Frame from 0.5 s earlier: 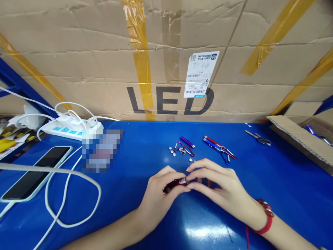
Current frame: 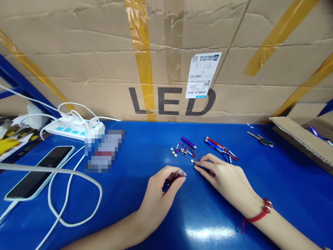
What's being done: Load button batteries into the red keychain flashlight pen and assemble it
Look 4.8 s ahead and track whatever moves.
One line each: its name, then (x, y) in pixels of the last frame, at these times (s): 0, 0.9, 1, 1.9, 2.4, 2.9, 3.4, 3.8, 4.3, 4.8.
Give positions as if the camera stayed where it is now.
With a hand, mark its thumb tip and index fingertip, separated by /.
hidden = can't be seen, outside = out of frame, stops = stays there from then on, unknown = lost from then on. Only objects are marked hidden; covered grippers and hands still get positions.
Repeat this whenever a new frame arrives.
red flashlight pen body: (174, 178) (177, 185) (177, 186) (178, 184) (180, 185) (179, 182) stops
silver button battery: (196, 165) (186, 181) (186, 181) hidden hidden hidden hidden hidden hidden hidden
silver button battery: (192, 161) (192, 161) (192, 161) hidden hidden (193, 169) (191, 175) (190, 179) stops
left hand: (183, 175)/(185, 178) (191, 188)/(191, 186) (191, 188)/(191, 188) (192, 189)/(188, 187) (192, 191)/(185, 191) (189, 186)/(188, 187) (186, 180)/(188, 186) stops
right hand: (199, 166)/(196, 166) (195, 186)/(187, 181) (195, 187)/(187, 182) (194, 171)/(189, 163) (197, 168)/(191, 164) (195, 171)/(193, 170) (192, 176)/(191, 176) (190, 180)/(191, 180) stops

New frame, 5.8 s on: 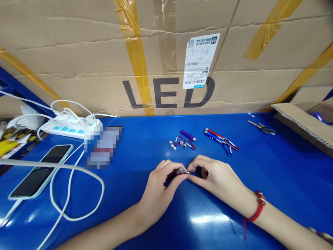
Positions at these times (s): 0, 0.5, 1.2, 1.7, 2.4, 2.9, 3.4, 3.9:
red flashlight pen body: (175, 173) (176, 173) (175, 174) (179, 178) (179, 178) (176, 176) (173, 179) (173, 180)
silver end cap: (184, 146) (184, 146) (184, 146) (184, 146) (186, 152) (187, 156) (190, 160) (190, 161)
silver button battery: (188, 172) (190, 169) (181, 171) (186, 177) (185, 177) (181, 170) hidden hidden
left hand: (184, 173)/(185, 176) (184, 175)/(186, 176) (184, 174)/(185, 175) (188, 179)/(187, 181) (187, 179)/(186, 181) (184, 174)/(186, 179) stops
right hand: (187, 174)/(189, 172) (194, 172)/(193, 171) (193, 164)/(186, 156) (185, 168)/(180, 149) (190, 162)/(182, 152) (191, 162)/(185, 152) (191, 164)/(189, 160) (192, 164)/(185, 157)

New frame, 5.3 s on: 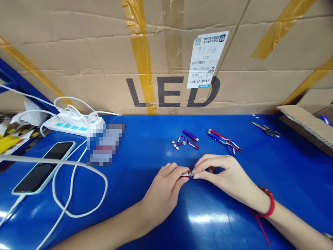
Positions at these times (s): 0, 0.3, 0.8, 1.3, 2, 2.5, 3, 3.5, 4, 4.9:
red flashlight pen body: (183, 175) (188, 183) (188, 183) (187, 180) (185, 175) (185, 175) (178, 170) (179, 170) (167, 164) (174, 174)
red carabiner clip: (193, 144) (193, 144) (193, 144) (193, 144) (193, 144) (193, 144) (192, 144) (192, 159) (185, 172) (187, 177)
silver end cap: (191, 174) (195, 182) (194, 183) (192, 178) (191, 175) (193, 174) (185, 166) (185, 169) (168, 156) (178, 168)
left hand: (185, 175)/(192, 177) (189, 183)/(195, 185) (188, 182)/(191, 186) (188, 181)/(195, 176) (184, 176)/(191, 174) (185, 175)/(191, 176) (182, 171)/(185, 166) (182, 171)/(185, 178) (175, 160)/(173, 168) (181, 171)/(179, 178)
right hand: (193, 174)/(193, 176) (194, 183)/(198, 184) (196, 181)/(202, 189) (193, 179)/(200, 192) (201, 176)/(198, 169) (194, 182)/(189, 169) (192, 167)/(193, 144) (197, 161)/(197, 161) (195, 175)/(190, 175) (190, 184)/(186, 174)

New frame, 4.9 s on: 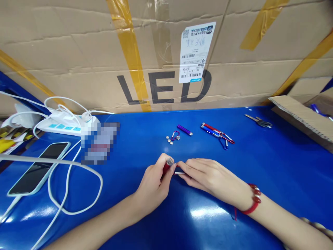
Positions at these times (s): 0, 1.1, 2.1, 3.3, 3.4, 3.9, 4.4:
red flashlight pen body: (166, 167) (172, 170) (181, 147) (202, 131) stops
purple flashlight pen body: (185, 130) (185, 130) (185, 130) (185, 130) (186, 132) (187, 144) (169, 164)
red carabiner clip: (179, 170) (181, 165) hidden (218, 142) stops
silver end cap: (170, 161) (177, 168) (193, 145) hidden hidden hidden (211, 136)
left hand: (173, 164)/(171, 171) (177, 172)/(180, 171) (171, 165)/(170, 155) (179, 178)/(185, 176) (179, 179)/(185, 176) (173, 159)/(166, 143) (168, 155)/(168, 156)
right hand: (182, 175)/(178, 167) (187, 171)/(182, 161) (195, 149)/(188, 143) (190, 148)/(185, 136) (190, 147)/(186, 138) (193, 150)/(189, 146) (177, 174)/(175, 153)

